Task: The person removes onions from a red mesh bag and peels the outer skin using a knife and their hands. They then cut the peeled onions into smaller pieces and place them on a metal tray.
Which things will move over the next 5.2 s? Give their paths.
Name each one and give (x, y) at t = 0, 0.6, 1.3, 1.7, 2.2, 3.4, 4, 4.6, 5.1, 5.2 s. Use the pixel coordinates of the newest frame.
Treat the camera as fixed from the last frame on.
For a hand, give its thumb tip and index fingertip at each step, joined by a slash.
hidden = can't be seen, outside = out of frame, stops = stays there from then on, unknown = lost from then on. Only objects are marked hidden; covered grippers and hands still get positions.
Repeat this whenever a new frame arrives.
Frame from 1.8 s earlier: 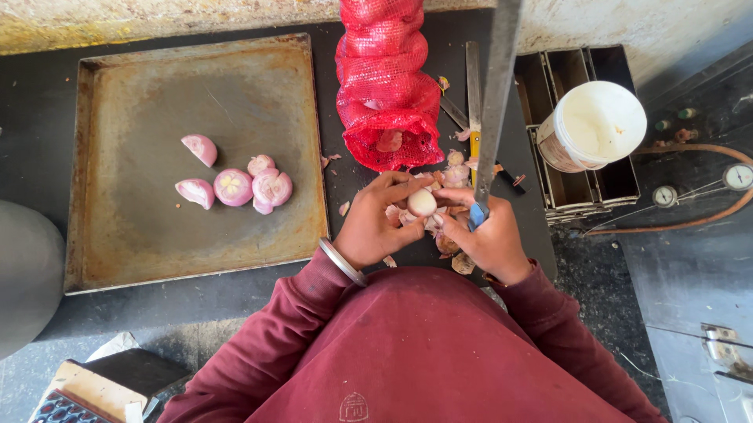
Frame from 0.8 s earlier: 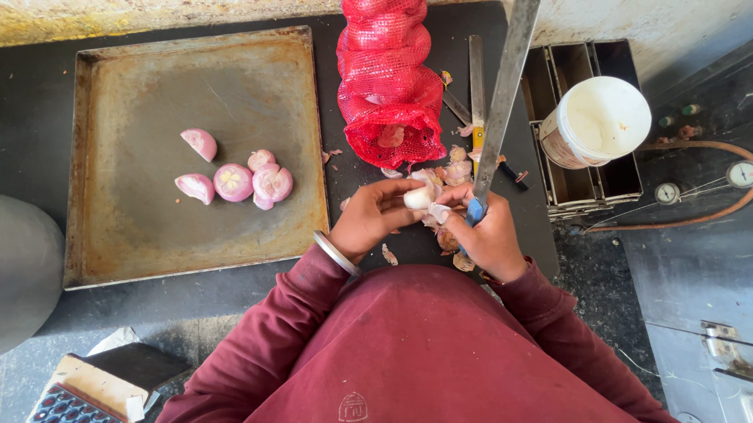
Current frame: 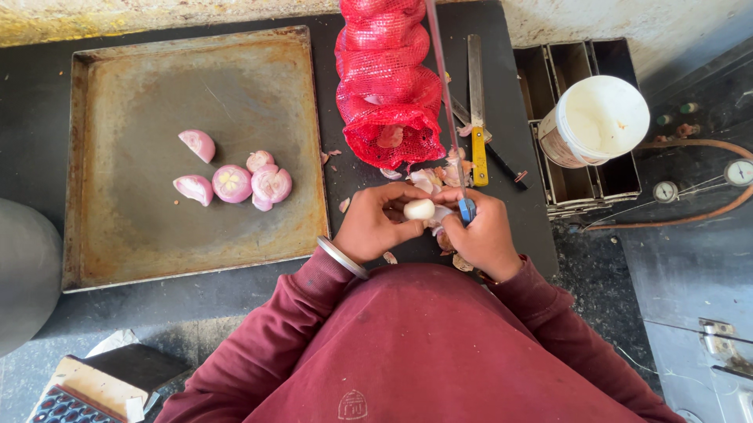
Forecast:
long knife with blue handle: (448, 106) (438, 113) (478, 109) (492, 111) (479, 139) (498, 169) (493, 167) (462, 163) (463, 151) (451, 145)
small pale onion: (419, 209) (421, 198) (424, 203) (323, 196) (124, 263) stops
red mesh bag of onions: (386, 73) (386, 73) (386, 73) (386, 73) (386, 73) (376, 10) (374, 19) (372, 26) (352, 49) (352, 49)
left hand: (424, 226)/(426, 199) (426, 214)/(414, 183) (422, 221)/(419, 171) (328, 208)/(313, 175) (358, 222)/(346, 185) (431, 115)/(431, 82) (431, 120)/(433, 97) (396, 120)/(402, 102) (381, 189)/(369, 151) (389, 194)/(370, 148)
right hand: (443, 211)/(435, 195) (440, 209)/(446, 200) (446, 195)/(461, 192) (487, 205)/(490, 185) (474, 193)/(481, 161) (492, 235)/(506, 201) (491, 227)/(506, 192) (473, 226)/(486, 189) (465, 240)/(462, 240) (460, 237)/(462, 244)

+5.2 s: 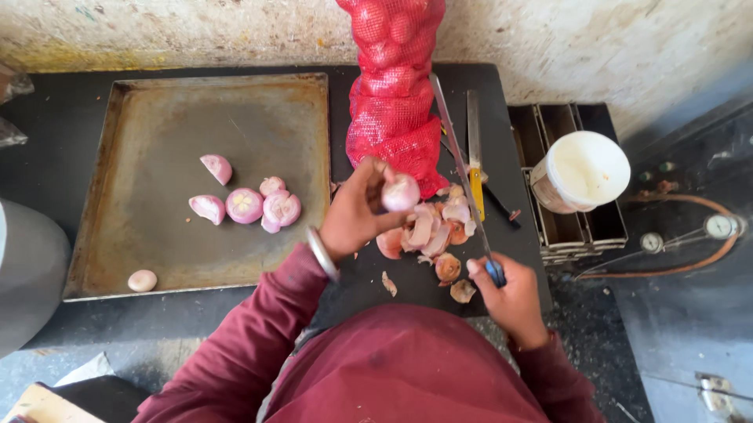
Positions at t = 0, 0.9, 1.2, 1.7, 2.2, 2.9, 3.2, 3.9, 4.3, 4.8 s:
long knife with blue handle: (464, 182) (353, 217) (356, 204) (336, 196) (343, 189) (354, 170) (374, 160) (356, 195) (346, 215) (340, 214)
medium pink onion: (400, 193) (410, 218) (413, 207) (401, 207) (403, 207) (413, 209) (401, 218) (397, 195) (394, 206) (404, 211)
left hand: (411, 220)/(396, 178) (397, 191)/(429, 221) (399, 184)/(429, 206) (379, 186)/(402, 211) (376, 185)/(403, 202) (404, 196)/(404, 186) (386, 211)/(385, 190) (371, 176)/(404, 183) (373, 177)/(409, 205) (386, 187)/(410, 212)
right hand: (472, 265)/(473, 274) (432, 259)/(444, 272) (434, 249)/(450, 253) (420, 236)/(439, 248) (424, 233)/(439, 229) (436, 219)/(453, 215) (452, 211)/(469, 224) (452, 231)/(463, 257) (428, 242)/(447, 254) (424, 238)/(444, 246)

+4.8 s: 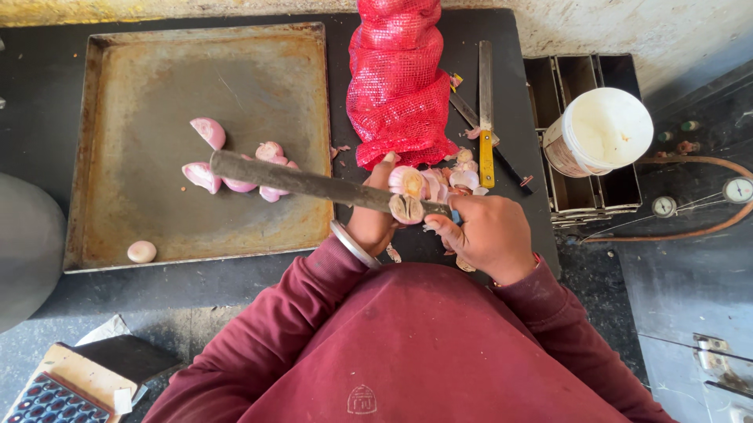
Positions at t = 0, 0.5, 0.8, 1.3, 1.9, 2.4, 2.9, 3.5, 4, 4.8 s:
long knife with blue handle: (335, 190) (347, 184) (335, 183) (365, 175) (483, 153) (487, 118) (504, 136) (538, 166) (514, 187) (500, 173)
medium pink onion: (406, 184) (393, 182) (413, 192) (403, 195) (387, 192) (296, 205) (297, 217) stops
red mesh bag of onions: (398, 68) (398, 68) (398, 68) (398, 68) (398, 68) (398, 68) (398, 68) (402, 37) (401, 16) (400, 38)
left hand: (386, 158)/(412, 186) (369, 158)/(402, 186) (396, 173)/(395, 157) (376, 170)/(404, 181) (369, 168)/(389, 190) (303, 227)/(295, 190) (410, 205)/(414, 194) (415, 107)/(418, 98) (415, 100)/(425, 78) (383, 176)/(381, 136)
right hand: (427, 218)/(449, 224) (436, 218)/(456, 201) (432, 212)/(459, 202) (452, 202)/(474, 196) (490, 179)/(479, 203) (478, 172)/(474, 195) (488, 182)/(487, 199) (510, 212)/(511, 235) (495, 229)/(493, 249) (484, 221)/(483, 238)

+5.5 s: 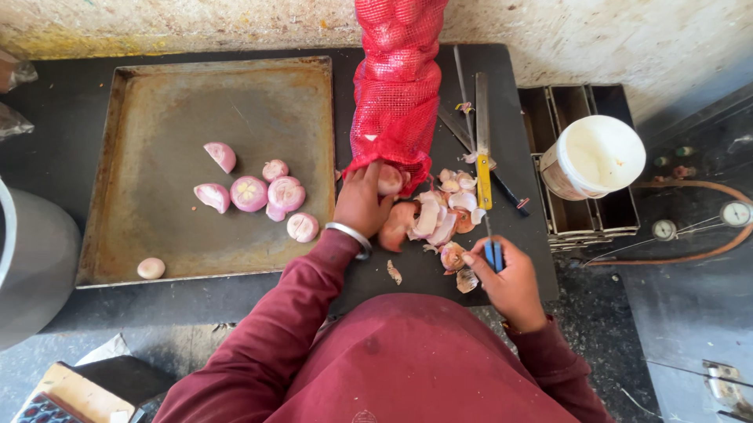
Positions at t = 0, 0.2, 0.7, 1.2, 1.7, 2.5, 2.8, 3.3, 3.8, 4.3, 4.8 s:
long knife with blue handle: (474, 165) (519, 143) (377, 224) (379, 212) (382, 214) (381, 209) (365, 216) (384, 221) (390, 214) (370, 214) (380, 212)
large pink onion: (387, 180) (386, 181) (420, 200) (418, 195) (420, 199) (409, 199) (423, 209) (417, 206) (411, 205) (423, 217) (416, 219)
red mesh bag of onions: (397, 85) (425, 95) stops
left hand: (391, 196)/(383, 155) (398, 197)/(379, 151) (403, 160)/(448, 189) (393, 164)/(439, 188) (392, 173)/(434, 191) (387, 173)/(422, 200) (403, 184)/(434, 207) (400, 174)/(423, 207) (389, 178)/(421, 204) (403, 186)/(433, 213) (390, 187)/(425, 207)
right hand: (467, 256)/(475, 258) (475, 250)/(481, 255) (457, 262)/(470, 271) (451, 250)/(467, 267) (451, 252)/(462, 264) (448, 247)/(479, 248) (444, 249)/(467, 247) (453, 257)/(491, 264) (459, 250)/(486, 251) (448, 249)/(465, 238) (455, 248)/(495, 247)

